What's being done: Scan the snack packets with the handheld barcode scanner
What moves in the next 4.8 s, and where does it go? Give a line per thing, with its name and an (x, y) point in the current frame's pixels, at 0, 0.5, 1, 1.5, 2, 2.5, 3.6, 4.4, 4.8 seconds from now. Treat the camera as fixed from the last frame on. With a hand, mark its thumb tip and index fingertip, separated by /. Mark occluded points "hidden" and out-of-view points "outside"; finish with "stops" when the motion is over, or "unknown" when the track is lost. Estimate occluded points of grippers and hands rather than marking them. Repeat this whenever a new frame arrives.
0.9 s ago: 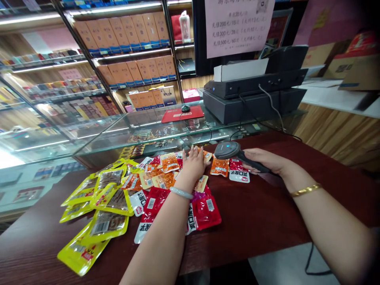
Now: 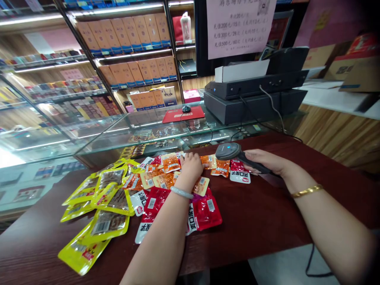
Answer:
handheld barcode scanner: (237, 154) (239, 152) (238, 152) (238, 144) (248, 192) (244, 195) (246, 196) (245, 195) (238, 203)
small orange snack packet: (207, 162) (210, 158) (213, 160) stops
large orange snack packet: hidden hidden hidden (193, 178) (208, 168) (211, 173) (223, 185) (223, 185) hidden
magenta snack packet: (202, 194) (202, 194) (202, 194) (202, 194) (202, 194) (202, 194) (202, 194) (197, 168) (209, 166)
left hand: (207, 162)/(197, 157) (206, 161)/(199, 155) (211, 158)/(214, 150) (195, 187)/(195, 173) (209, 164)/(203, 160) (208, 175)/(207, 166) (199, 184)/(194, 181) (185, 156)/(181, 162) (196, 158)/(193, 161)
right hand: (244, 155)/(242, 163) (245, 153)/(243, 162) (246, 153)/(245, 162) (246, 148)/(247, 158) (257, 201)/(245, 208) (252, 207)/(240, 210) (255, 207)/(244, 215) (254, 208)/(240, 208) (251, 220)/(234, 212)

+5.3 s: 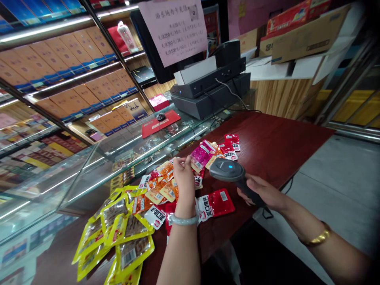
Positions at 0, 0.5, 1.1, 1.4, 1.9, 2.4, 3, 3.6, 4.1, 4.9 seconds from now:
magenta snack packet: (202, 154) (234, 151) stops
small red and white snack packet: (198, 177) (199, 173) (203, 168) (202, 166) (217, 175) stops
small orange snack packet: hidden hidden hidden hidden hidden (188, 177) (201, 163) (208, 162) hidden hidden
magenta snack packet: hidden hidden hidden hidden (197, 169) (197, 169) (197, 169) (197, 169) (197, 169) (190, 163)
left hand: (188, 157)/(186, 160) (199, 164)/(191, 156) (194, 166)/(194, 166) (194, 165)/(193, 165) (195, 171)/(186, 167) (198, 183)/(189, 175) (201, 170)/(197, 169) (203, 165)/(199, 156) (201, 178)/(190, 168) (186, 160)/(178, 160)

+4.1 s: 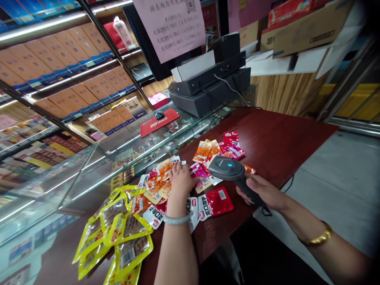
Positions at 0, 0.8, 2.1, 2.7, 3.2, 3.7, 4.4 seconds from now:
handheld barcode scanner: (234, 173) (234, 172) (238, 172) (239, 166) (245, 157) (208, 187) (209, 188)
magenta snack packet: (198, 171) (187, 162) (233, 135) stops
small red and white snack packet: hidden (186, 189) (206, 162) (210, 151) (220, 141) (218, 150) (218, 150)
orange snack packet: hidden hidden hidden hidden hidden (166, 173) (179, 170)
left hand: (200, 177)/(189, 168) (184, 159)/(177, 159) (205, 168)/(197, 169) (223, 166)/(208, 151) (228, 146)/(216, 138) (174, 192)/(163, 188) (173, 173)/(173, 172)
right hand: (247, 181)/(235, 184) (246, 179)/(238, 187) (248, 178)/(236, 183) (250, 172)/(241, 180) (255, 163)/(248, 174) (216, 192)/(214, 199) (218, 195)/(216, 199)

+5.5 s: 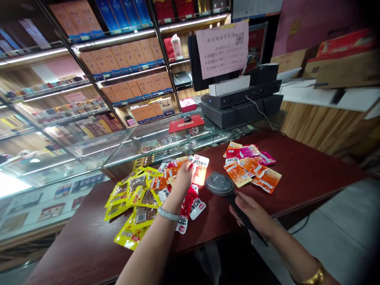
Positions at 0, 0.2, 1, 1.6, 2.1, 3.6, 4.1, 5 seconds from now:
handheld barcode scanner: (226, 190) (232, 191) (220, 204) (237, 195) (233, 191) (231, 195) (229, 195) (240, 182)
small red and white snack packet: (199, 169) (204, 169) (228, 166) (228, 166) hidden hidden hidden hidden
red and white snack packet: (183, 217) (183, 217) (183, 213) (209, 181) (232, 155) stops
small orange snack packet: hidden hidden (185, 180) (185, 180) (189, 177) (186, 184) (191, 180) (213, 170)
right hand: (234, 197)/(229, 202) (240, 196)/(234, 201) (229, 211)/(219, 210) (245, 201)/(241, 212) (241, 197)/(237, 206) (238, 201)/(231, 205) (237, 202)/(228, 203) (249, 188)/(238, 191)

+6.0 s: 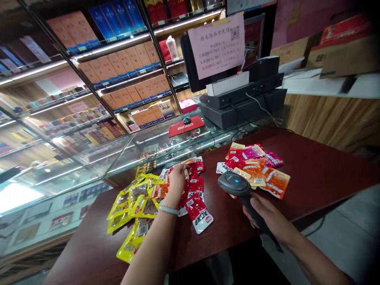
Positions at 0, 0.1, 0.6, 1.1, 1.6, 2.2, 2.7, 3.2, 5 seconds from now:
handheld barcode scanner: (240, 190) (241, 190) (241, 188) (247, 175) (250, 176) (242, 182) (247, 179) stops
small orange snack packet: (188, 163) (189, 163) (192, 161) (216, 164) (238, 160) (238, 160) hidden hidden hidden
small red and white snack packet: (198, 165) (198, 165) (198, 165) (198, 165) (203, 161) (209, 158) (234, 156) (234, 156) hidden
magenta snack packet: hidden hidden hidden hidden hidden hidden (194, 160) (195, 158) (250, 159)
left hand: (185, 168)/(188, 168) (187, 167)/(187, 171) (197, 166)/(185, 164) (213, 175)/(207, 168) (216, 160)/(206, 158) (205, 159)/(202, 160) (222, 152)/(220, 153) (194, 164)/(189, 161) (196, 165)/(192, 165)
right hand: (249, 198)/(240, 201) (249, 198)/(240, 201) (250, 197)/(242, 199) (256, 182)/(247, 189) (258, 183)/(252, 192) (251, 188)/(246, 194) (256, 185)/(251, 195) (254, 187)/(252, 198) (253, 188)/(253, 197)

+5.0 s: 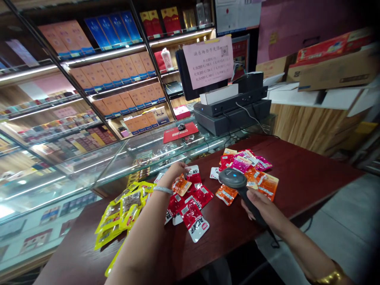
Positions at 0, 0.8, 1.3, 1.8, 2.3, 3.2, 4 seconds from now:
handheld barcode scanner: (239, 184) (237, 186) (234, 188) (241, 186) (237, 193) (232, 195) (225, 195)
small red and white snack packet: (192, 173) (210, 161) (228, 163) (228, 163) hidden hidden hidden
red and white snack packet: (201, 196) (201, 196) (205, 194) (212, 175) (225, 170) hidden hidden
large red and white snack packet: (195, 221) (195, 221) (195, 221) (195, 221) (195, 221) (205, 176) (228, 174)
left hand: (191, 171)/(187, 172) (204, 156)/(203, 158) (204, 199)/(198, 190) (213, 178)/(208, 172) (196, 204)/(200, 192) (204, 171)/(199, 175) (185, 188)/(172, 186)
right hand: (246, 191)/(246, 201) (245, 191)/(240, 196) (241, 194)/(236, 199) (249, 192)/(249, 203) (244, 200)/(241, 205) (239, 201)/(231, 204) (233, 201)/(228, 205)

